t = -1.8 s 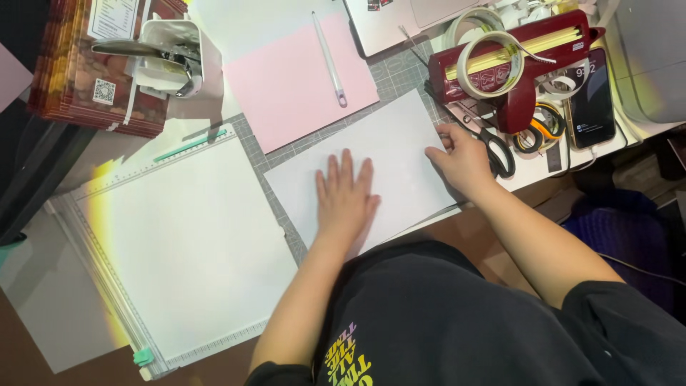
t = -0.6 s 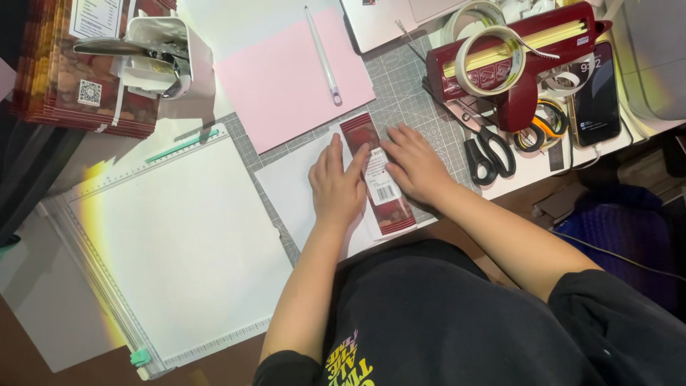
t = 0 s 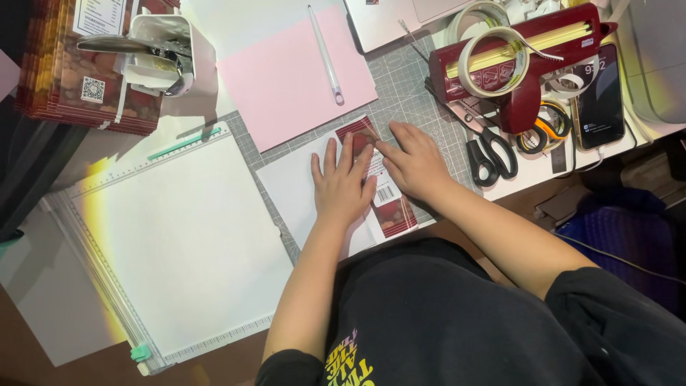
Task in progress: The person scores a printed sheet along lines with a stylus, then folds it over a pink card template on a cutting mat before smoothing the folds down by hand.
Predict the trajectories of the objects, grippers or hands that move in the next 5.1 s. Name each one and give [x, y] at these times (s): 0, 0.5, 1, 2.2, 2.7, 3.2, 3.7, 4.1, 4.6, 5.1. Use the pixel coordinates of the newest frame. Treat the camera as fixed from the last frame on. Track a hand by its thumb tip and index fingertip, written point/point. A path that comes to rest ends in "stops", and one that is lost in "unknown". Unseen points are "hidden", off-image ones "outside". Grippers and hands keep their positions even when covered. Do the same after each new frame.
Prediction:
left hand: [374, 178]/[370, 147] [375, 176]/[370, 145] [372, 174]/[370, 145] [379, 178]/[371, 144] [390, 187]/[378, 148] stops
right hand: [385, 159]/[377, 144] [378, 131]/[387, 131] [372, 120]/[390, 127] [398, 221]/[426, 212] [397, 219]/[425, 208] [404, 208]/[426, 210] [404, 217]/[426, 207] [403, 194]/[422, 194] [405, 203]/[426, 200] [404, 203]/[425, 199]

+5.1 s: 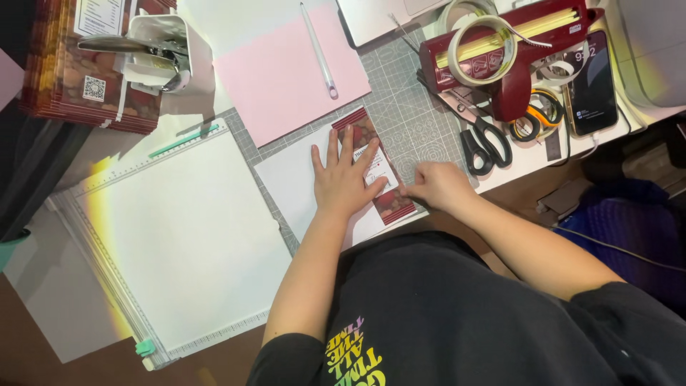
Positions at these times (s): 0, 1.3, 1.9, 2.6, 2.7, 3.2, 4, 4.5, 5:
red printed wrapper sheet with white back: [344, 182] [346, 182] [344, 185] [345, 184] [346, 183] [345, 182] [345, 182] [345, 182] [359, 178]
left hand: [386, 180]/[376, 139] [382, 174]/[365, 133] [317, 180]/[283, 162] [292, 157]/[270, 139] [294, 151]/[265, 135] [299, 149]/[275, 138] [297, 146]/[279, 150] [318, 178]/[282, 149] [302, 167]/[269, 137]
right hand: [401, 193]/[421, 189] [413, 208]/[433, 206] [348, 198]/[334, 170] [349, 200]/[335, 171] [349, 199]/[334, 170] [348, 199]/[335, 170] [349, 197]/[337, 168] [351, 162]/[368, 124] [374, 128]/[374, 122]

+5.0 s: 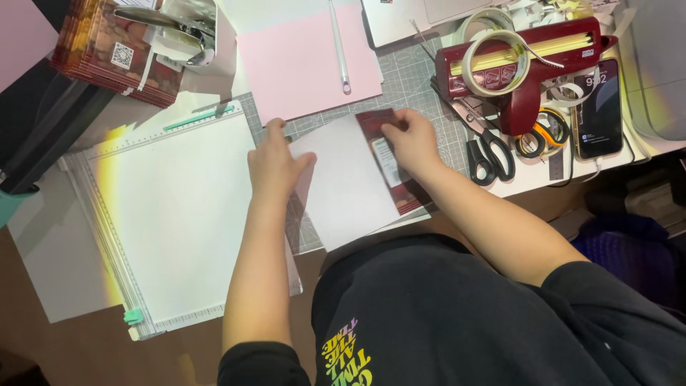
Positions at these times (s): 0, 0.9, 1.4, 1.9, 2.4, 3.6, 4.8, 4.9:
red printed wrapper sheet with white back: [364, 175] [374, 166] stops
left hand: [311, 158]/[283, 125] [328, 168]/[329, 150] [384, 170]/[354, 141] [364, 170]/[343, 139] [348, 160]/[329, 124] [336, 142]/[332, 119] stops
right hand: [385, 128]/[386, 122] [358, 202]/[348, 176] [375, 147]/[378, 123] [368, 141]/[365, 131] [365, 142]/[360, 127] [366, 145]/[363, 129] [364, 147]/[366, 123] [365, 145]/[366, 123]

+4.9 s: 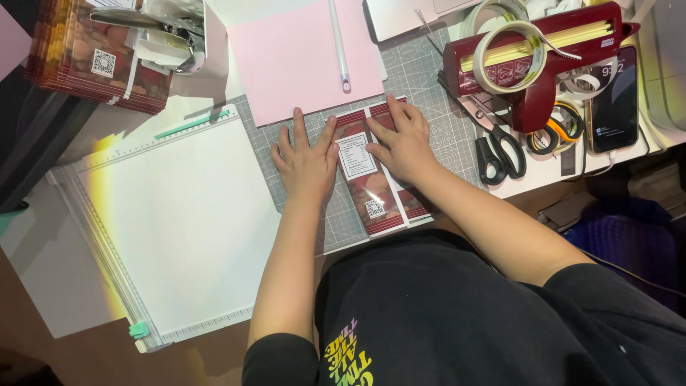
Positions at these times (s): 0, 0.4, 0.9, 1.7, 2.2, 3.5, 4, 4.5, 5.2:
left hand: [337, 143]/[333, 119] [337, 143]/[335, 118] [335, 138]/[332, 118] [326, 122]/[309, 95] [331, 126]/[289, 95] [349, 177]/[286, 156] [363, 220]/[311, 197] [380, 217]/[347, 184] [378, 218]/[360, 185]

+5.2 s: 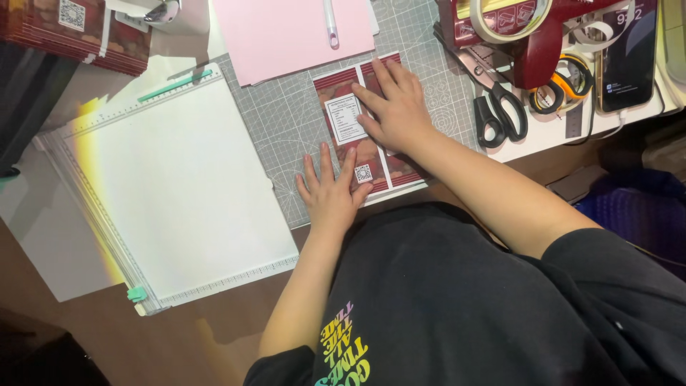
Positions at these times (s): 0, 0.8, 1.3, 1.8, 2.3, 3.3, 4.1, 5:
left hand: [371, 186]/[352, 150] [348, 173]/[347, 146] [319, 99]/[309, 67] [331, 112]/[317, 82] [357, 205]/[346, 177] [381, 187]/[377, 170] [368, 190]/[372, 165] [313, 76]/[297, 43]
right hand: [358, 115]/[353, 86] [378, 167]/[373, 143] [379, 166]/[373, 143] [379, 165]/[374, 143] [380, 165]/[374, 144] [390, 165]/[379, 143] [388, 187]/[378, 149] [389, 191]/[379, 150]

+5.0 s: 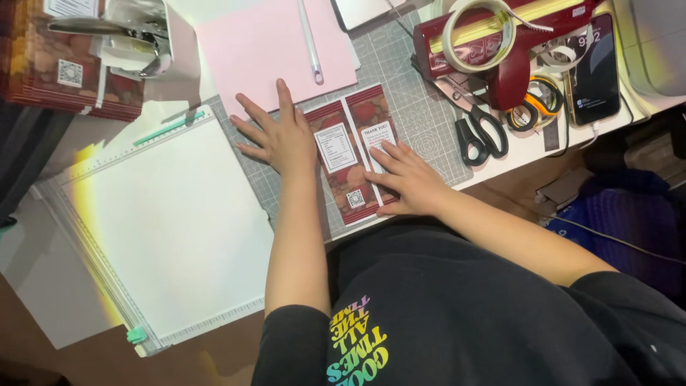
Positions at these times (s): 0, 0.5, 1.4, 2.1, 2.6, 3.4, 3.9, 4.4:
red printed wrapper sheet with white back: [357, 159] [358, 157] [359, 158] [359, 158] [359, 162] [349, 173] [341, 170] [337, 160]
left hand: [298, 111]/[281, 83] [340, 197]/[328, 170] [380, 226]/[368, 178] [380, 217]/[371, 185] [342, 215]/[314, 188] [321, 234]/[282, 222] [317, 234]/[304, 214] [311, 236]/[296, 217]
right hand: [379, 215]/[367, 177] [378, 215]/[366, 177] [390, 216]/[384, 178] [387, 209]/[384, 185] [380, 211]/[385, 192] [373, 214]/[375, 197] [370, 221]/[367, 209] [434, 162]/[419, 157]

